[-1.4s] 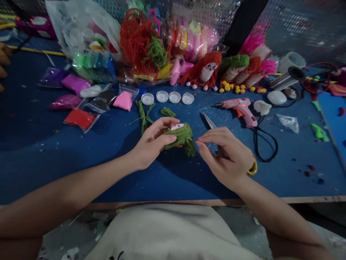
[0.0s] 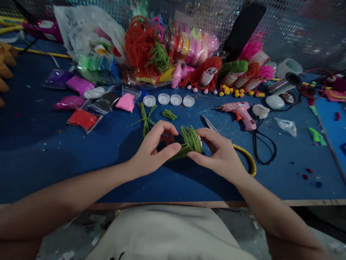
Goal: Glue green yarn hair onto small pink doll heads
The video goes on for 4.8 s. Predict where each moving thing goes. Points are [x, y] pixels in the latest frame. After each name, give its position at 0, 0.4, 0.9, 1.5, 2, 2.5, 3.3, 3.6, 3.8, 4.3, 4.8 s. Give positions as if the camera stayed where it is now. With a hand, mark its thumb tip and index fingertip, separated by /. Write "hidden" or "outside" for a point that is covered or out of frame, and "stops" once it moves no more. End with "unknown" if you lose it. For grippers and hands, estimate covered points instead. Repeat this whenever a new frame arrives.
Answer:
left hand: [180, 144]/[177, 136] [183, 149]/[181, 144] [184, 147]/[183, 145] [182, 147]/[177, 144] [185, 146]/[176, 137] [185, 145]/[176, 142] [182, 143]/[182, 142] [181, 143]/[182, 143] [179, 142]/[185, 141] [176, 144]/[187, 135] [173, 144]/[185, 135]
right hand: [186, 153]/[190, 140] [184, 154]/[189, 140] [184, 155]/[189, 141] [184, 153]/[188, 139] [186, 151]/[190, 136] [185, 152]/[189, 137] [185, 150]/[189, 139] [183, 151]/[188, 141] [185, 148]/[189, 141] [188, 144]/[191, 140] [188, 145]/[189, 138]

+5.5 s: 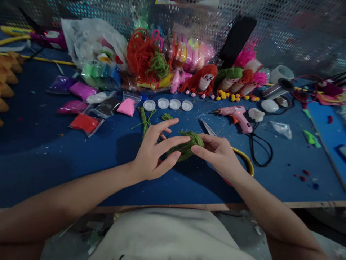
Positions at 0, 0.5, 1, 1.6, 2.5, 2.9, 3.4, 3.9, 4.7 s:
pink doll head with green yarn hair: [190, 145] [190, 145] [190, 147] [188, 150] [183, 154] [183, 155] [187, 147] [197, 131] [188, 142]
left hand: [176, 151]/[188, 140] [177, 155]/[188, 145] [175, 157]/[188, 144] [175, 149]/[185, 143] [177, 148]/[183, 148] [179, 149]/[183, 149] [175, 143]/[183, 144] [172, 133]/[170, 134] [183, 152]/[188, 131]
right hand: [189, 149]/[187, 144] [187, 154]/[188, 148] [190, 156]/[187, 147] [190, 152]/[183, 146] [184, 158]/[180, 153] [184, 159]/[181, 155] [188, 152]/[185, 144] [192, 141]/[200, 125] [185, 154]/[187, 134]

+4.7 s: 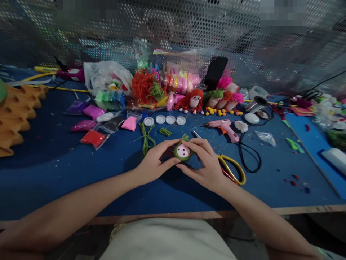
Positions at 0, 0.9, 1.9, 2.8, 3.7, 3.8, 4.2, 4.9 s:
pink doll head with green yarn hair: [183, 150] [179, 157] [180, 156] [182, 160] [180, 156] [180, 154] [179, 154] [172, 146]
left hand: [179, 160]/[182, 142] [181, 172]/[183, 147] [182, 171]/[185, 142] [181, 174]/[182, 145] [180, 171]/[182, 143] [181, 169]/[182, 143] [181, 168]/[180, 145] [174, 153]/[166, 130]
right hand: [181, 161]/[181, 143] [187, 162]/[183, 155] [187, 161]/[183, 153] [192, 158]/[187, 157] [192, 159]/[189, 156] [190, 157]/[188, 153] [192, 159]/[184, 149] [185, 151]/[185, 135]

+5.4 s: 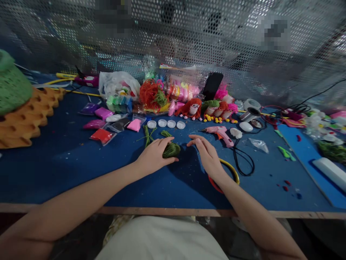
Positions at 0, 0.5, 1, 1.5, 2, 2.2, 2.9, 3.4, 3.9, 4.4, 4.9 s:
pink doll head with green yarn hair: [171, 150] [184, 148] [185, 145] [174, 149] stops
single green yarn strand: hidden hidden hidden hidden hidden hidden hidden hidden hidden [177, 132] [183, 138]
left hand: [176, 159]/[173, 138] [176, 157]/[175, 139] [184, 152]/[178, 150] [173, 144]/[168, 149] [151, 134]/[143, 137] [149, 138]/[145, 140] [150, 126]/[149, 133] [112, 93]/[117, 105] [164, 128]/[161, 137] [168, 136]/[170, 141] [181, 148]/[179, 151]
right hand: [197, 138]/[189, 137] [200, 136]/[191, 137] [198, 133]/[183, 139] [203, 129]/[190, 136] [202, 132]/[192, 137] [202, 132]/[192, 137] [159, 137]/[158, 129] [147, 130]/[149, 133] [169, 128]/[158, 125] [182, 129]/[183, 133] [189, 142]/[187, 146]

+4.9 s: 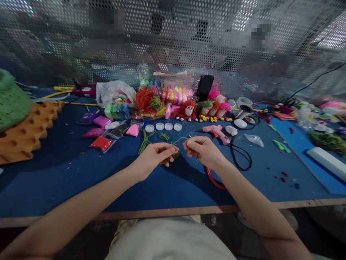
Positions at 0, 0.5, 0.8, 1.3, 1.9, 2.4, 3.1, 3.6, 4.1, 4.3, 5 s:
single green yarn strand: [180, 139] [176, 152] [175, 153] [177, 159] [174, 163] [177, 157] [173, 157] [172, 156] [171, 156] [172, 155] [172, 172]
left hand: [179, 149]/[178, 152] [174, 152]/[176, 150] [175, 153]/[174, 153] [177, 158]/[173, 152] [181, 168]/[172, 147] [176, 157]/[175, 156] [170, 151]/[168, 155] [169, 151]/[165, 153] [168, 151]/[163, 152] [170, 149]/[164, 152] [179, 159]/[170, 151]
right hand: [186, 143]/[184, 146] [180, 152]/[178, 152] [178, 153]/[177, 152] [176, 157]/[177, 155] [176, 164]/[176, 164] [177, 157]/[179, 161] [176, 162]/[177, 157] [176, 162]/[178, 157] [176, 162]/[175, 157] [176, 160]/[177, 160] [179, 161]/[175, 156]

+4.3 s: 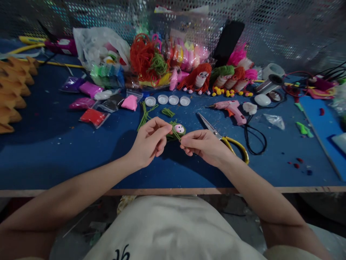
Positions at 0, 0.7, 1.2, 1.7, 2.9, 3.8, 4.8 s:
pink doll head with green yarn hair: [178, 130] [178, 130] [178, 130] [177, 130] [174, 140] [178, 133] [176, 132]
single green yarn strand: [176, 135] [176, 156] [179, 154] hidden hidden hidden hidden
pink hot glue gun: [231, 108] [231, 108] [231, 108] [231, 108] [231, 108] [229, 106] [219, 112]
left hand: [174, 127]/[167, 131] [186, 142]/[174, 130] [188, 143]/[180, 132] [175, 128]/[174, 131] [179, 131]/[176, 130] [181, 121]/[176, 126] [181, 123]/[177, 126]
right hand: [181, 141]/[181, 141] [186, 144]/[181, 137] [184, 142]/[183, 146] [186, 130]/[187, 124] [171, 151]/[166, 138] [227, 112]/[232, 112] [207, 123]/[210, 113]

